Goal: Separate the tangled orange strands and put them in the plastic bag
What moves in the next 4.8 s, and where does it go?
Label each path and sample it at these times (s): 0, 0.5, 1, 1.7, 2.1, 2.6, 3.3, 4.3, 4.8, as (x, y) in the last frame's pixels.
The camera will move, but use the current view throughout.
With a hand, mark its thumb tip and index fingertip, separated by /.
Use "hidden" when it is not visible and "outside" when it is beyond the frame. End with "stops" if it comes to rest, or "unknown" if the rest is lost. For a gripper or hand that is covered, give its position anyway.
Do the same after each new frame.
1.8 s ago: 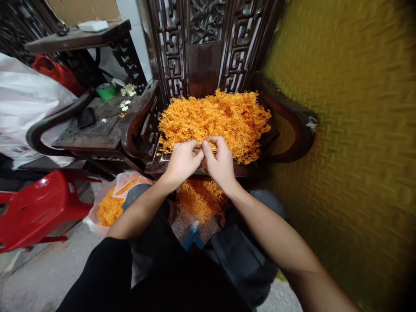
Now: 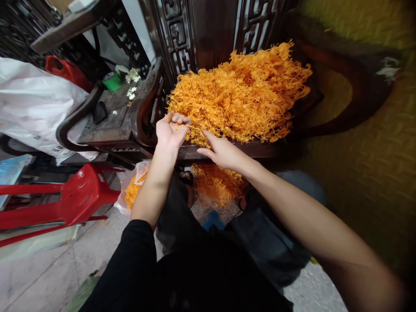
small bunch of orange strands: (190, 128) (200, 132) (204, 132) (204, 138) (206, 141) (204, 135) (191, 138) (187, 143) (193, 143)
left hand: (174, 113)/(171, 118) (196, 112)/(195, 109) (204, 136)/(204, 132) (215, 131)/(205, 136) (215, 122)/(204, 131) (213, 130)/(201, 131) (198, 121)/(189, 123) (207, 131)/(191, 130) (200, 126)/(192, 126)
right hand: (197, 150)/(197, 134) (205, 122)/(206, 133) (221, 105)/(219, 122) (222, 111)/(214, 125) (214, 121)/(208, 123) unknown

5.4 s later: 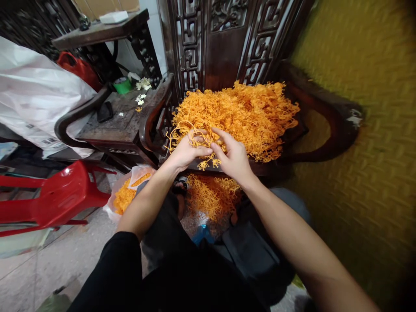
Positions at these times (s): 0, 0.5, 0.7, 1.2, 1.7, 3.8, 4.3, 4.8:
small bunch of orange strands: (204, 149) (210, 152) (212, 155) (199, 142) (157, 131) hidden hidden hidden
left hand: (214, 152)/(206, 134) (220, 150)/(208, 139) (223, 154)/(209, 142) (210, 142)/(195, 130) (189, 119)/(173, 120) unknown
right hand: (213, 144)/(209, 136) (217, 142)/(218, 143) (219, 140)/(221, 142) (222, 139)/(219, 142) (206, 158)/(208, 164) (198, 154)/(192, 160) unknown

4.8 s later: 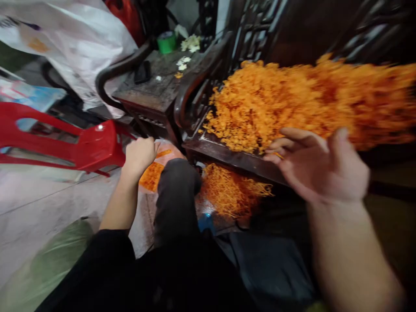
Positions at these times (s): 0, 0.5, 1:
left hand: (164, 142)/(159, 144) (252, 158)/(254, 155) (254, 154)/(250, 152)
right hand: (335, 123)/(287, 133) (272, 144)/(268, 141) (297, 111)/(292, 98)

